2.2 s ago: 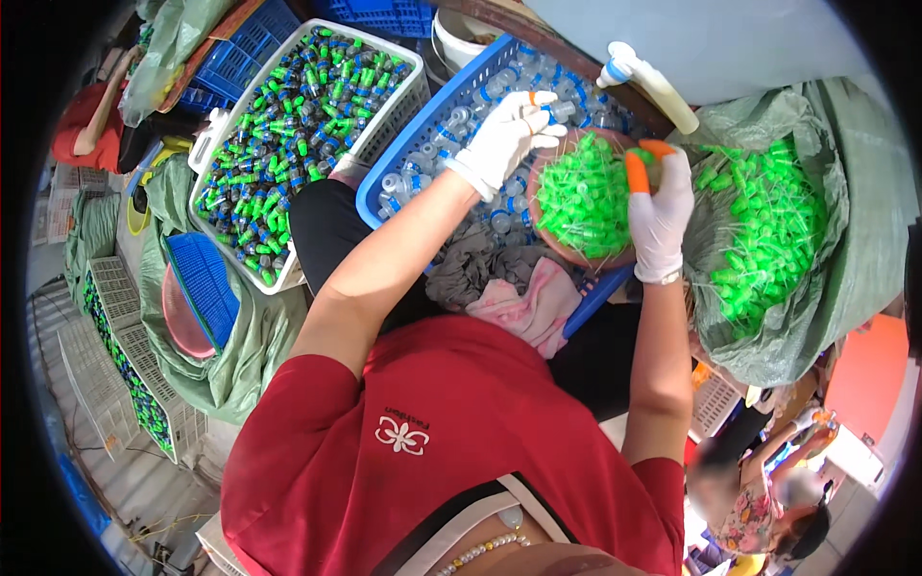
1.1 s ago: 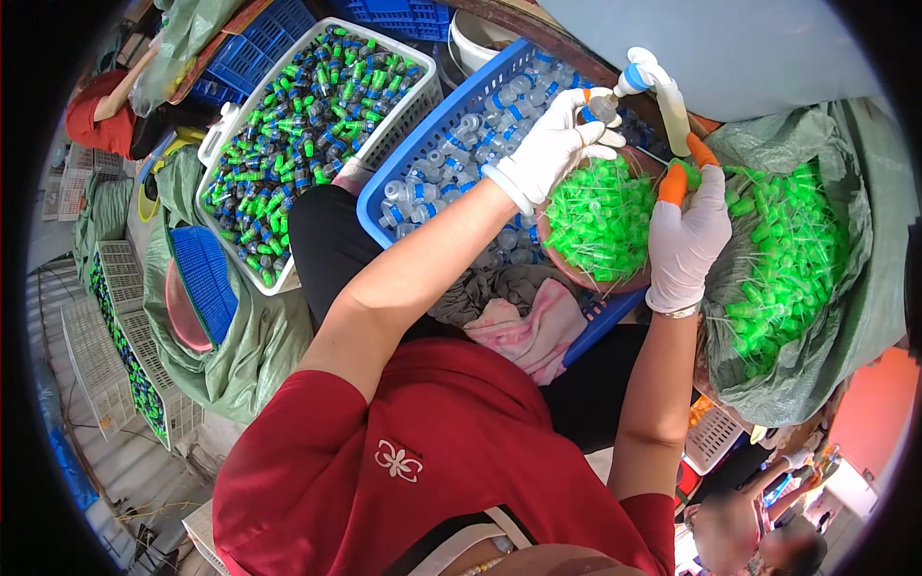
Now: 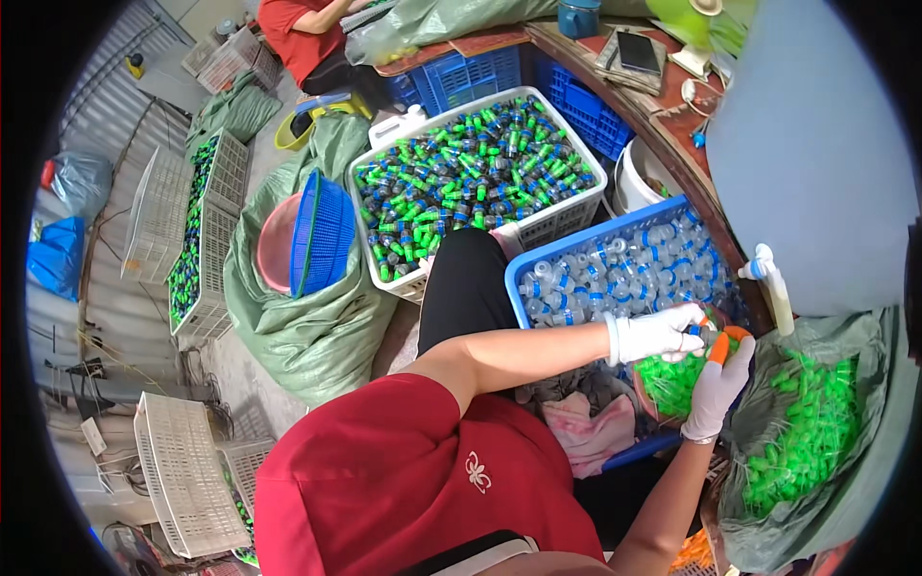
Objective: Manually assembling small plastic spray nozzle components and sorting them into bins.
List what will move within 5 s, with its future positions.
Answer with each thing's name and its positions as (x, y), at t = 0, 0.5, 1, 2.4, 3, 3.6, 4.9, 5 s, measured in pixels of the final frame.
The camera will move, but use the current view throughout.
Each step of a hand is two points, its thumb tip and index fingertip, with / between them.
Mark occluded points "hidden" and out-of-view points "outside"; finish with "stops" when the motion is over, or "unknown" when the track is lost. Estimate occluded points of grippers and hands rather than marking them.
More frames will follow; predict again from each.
small clear bottle with blue band: (702, 333) (692, 332) (659, 319) hidden hidden hidden hidden hidden
green cap with thin stem: (730, 346) (705, 338) (679, 327) hidden hidden hidden hidden hidden
small clear bottle with blue band: hidden hidden hidden hidden (612, 284) (692, 278) (720, 280) (720, 280)
green cap with thin stem: hidden hidden hidden hidden hidden (714, 344) (769, 345) (769, 345)
left hand: (697, 347)/(708, 334) (689, 341)/(699, 320) (659, 335)/(674, 317) (614, 322)/(625, 310) (604, 294)/(626, 281) (686, 291)/(704, 267) (715, 296)/(725, 274) (716, 295)/(724, 274)
right hand: (721, 344)/(729, 328) (705, 342)/(700, 334) (683, 342)/(687, 328) (684, 371)/(692, 361) (672, 322)/(680, 318) (714, 347)/(723, 340) (761, 338)/(772, 328) (761, 339)/(772, 328)

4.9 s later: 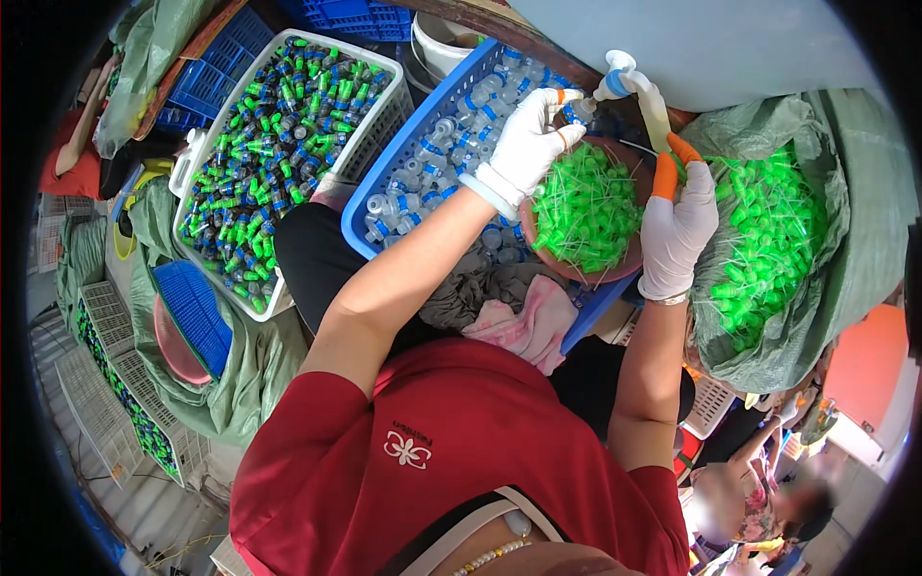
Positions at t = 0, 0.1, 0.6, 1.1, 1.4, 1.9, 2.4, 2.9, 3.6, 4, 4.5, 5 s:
small clear bottle with blue band: (578, 111) (578, 111) (581, 169) (566, 198) (545, 224) (364, 154) hidden hidden hidden hidden hidden hidden
green cap with thin stem: (677, 166) (678, 166) (620, 184) (592, 203) (566, 231) (383, 148) hidden hidden hidden hidden hidden hidden
small clear bottle with blue band: hidden hidden hidden hidden hidden hidden hidden (573, 117) (579, 110) (577, 110) (582, 167) (580, 203)
green cap with thin stem: hidden hidden hidden hidden hidden hidden hidden (693, 169) (677, 166) (678, 166) (634, 177) (604, 204)
left hand: (581, 131)/(581, 102) (581, 130)/(581, 102) (581, 191)/(592, 158) (570, 216)/(575, 185) (545, 241)/(555, 216) (374, 163)/(369, 139) (503, 168)/(501, 147) (571, 140)/(580, 100) (585, 129)/(586, 97) (581, 130)/(583, 98) (580, 185)/(594, 149) (575, 208)/(583, 182)
right hand: (662, 161)/(672, 146) (662, 162)/(672, 145) (609, 180)/(619, 166) (583, 207)/(583, 200) (566, 239)/(576, 218) (569, 200)/(578, 186) (582, 197)/(586, 178) (677, 162)/(699, 146) (661, 163)/(671, 137) (662, 162)/(672, 138) (625, 180)/(633, 159) (589, 201)/(592, 195)

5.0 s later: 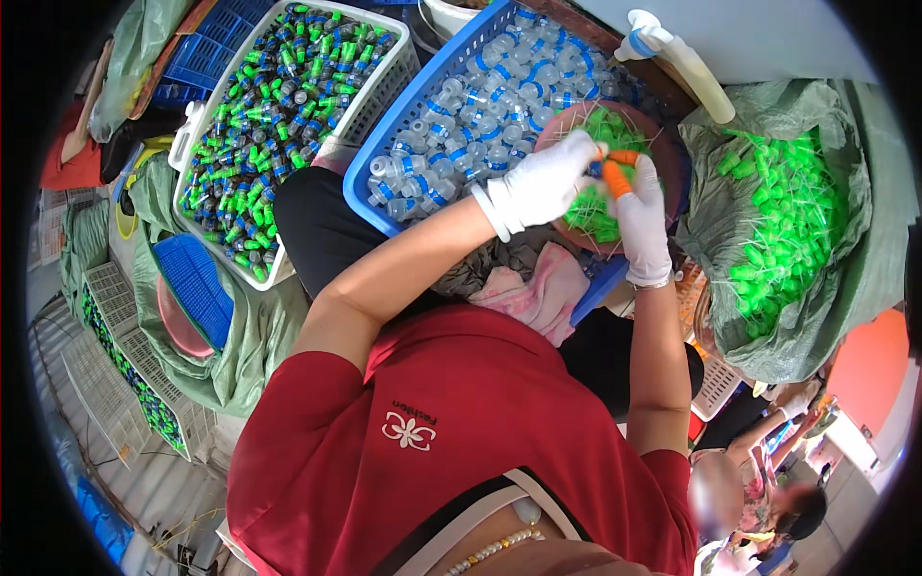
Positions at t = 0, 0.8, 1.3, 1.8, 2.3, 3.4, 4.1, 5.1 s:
small clear bottle with blue band: (595, 168) (471, 160) hidden hidden hidden hidden hidden hidden
green cap with thin stem: (621, 171) (495, 158) hidden hidden hidden hidden hidden hidden
small clear bottle with blue band: hidden hidden hidden (488, 114) (595, 70) (592, 71) (597, 158) (383, 101)
green cap with thin stem: hidden hidden hidden (671, 184) (716, 137) (698, 133) (622, 160) (406, 95)
left hand: (589, 174)/(599, 146) (471, 174)/(474, 146) (453, 122)/(454, 103) (493, 121)/(499, 106) (603, 85)/(606, 59) (592, 92)/(596, 57) (608, 178)/(614, 143) (392, 115)/(380, 89)
right hand: (604, 167)/(608, 161) (566, 203)/(572, 189) (634, 190)/(641, 177) (665, 187)/(669, 172) (713, 130)/(734, 102) (692, 134)/(699, 106) (624, 160)/(629, 151) (551, 208)/(557, 184)

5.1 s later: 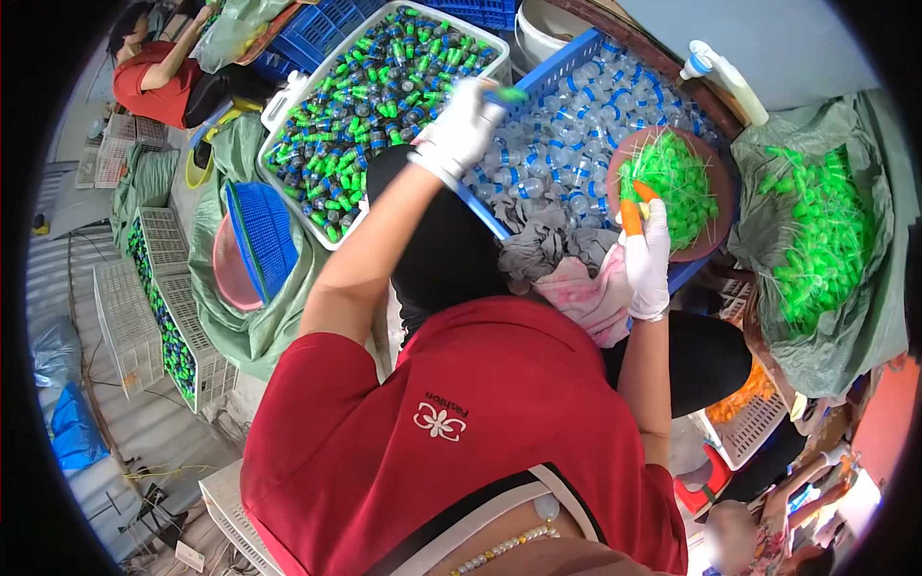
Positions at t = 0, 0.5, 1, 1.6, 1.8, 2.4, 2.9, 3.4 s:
green cap with thin stem: hidden hidden hidden hidden hidden hidden (678, 186) (712, 169)
left hand: (497, 110)/(490, 86) (556, 173)/(576, 183) (563, 212)/(595, 226) (550, 259)/(548, 244) (560, 257)/(545, 244) (561, 194)/(554, 180) (588, 135)/(588, 119) (650, 116)/(659, 93)
right hand: (624, 209)/(630, 191) (589, 201)/(591, 188) (586, 221)/(588, 212) (628, 227)/(625, 214) (641, 226)/(639, 214) (628, 197)/(635, 180) (670, 188)/(680, 174) (688, 171)/(704, 159)

